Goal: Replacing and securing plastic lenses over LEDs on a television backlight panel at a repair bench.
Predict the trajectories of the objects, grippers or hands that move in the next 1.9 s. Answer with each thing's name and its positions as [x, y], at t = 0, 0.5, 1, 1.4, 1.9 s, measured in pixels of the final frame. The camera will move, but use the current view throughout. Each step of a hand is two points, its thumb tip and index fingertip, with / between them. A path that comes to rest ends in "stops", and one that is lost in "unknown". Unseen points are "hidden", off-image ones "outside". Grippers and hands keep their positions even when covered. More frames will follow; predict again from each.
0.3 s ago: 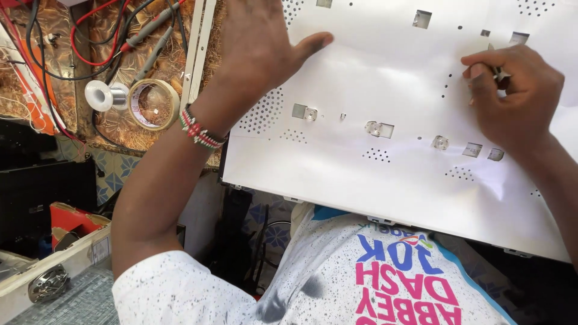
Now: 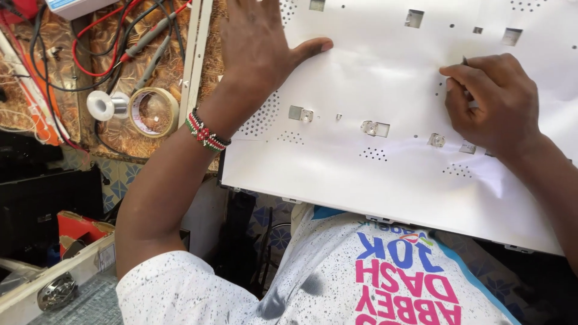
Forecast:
small thin metal tool: [467, 67] [540, 94] hidden hidden hidden
left hand: [331, 42]/outside [363, 172]/[374, 124] [395, 138]/[419, 129] [424, 146]/[451, 127] [473, 158]/[509, 139]
right hand: [459, 76]/[447, 71] [514, 112]/[516, 99] [505, 189]/[503, 180] [482, 193]/[490, 179] [518, 191]/[529, 160]

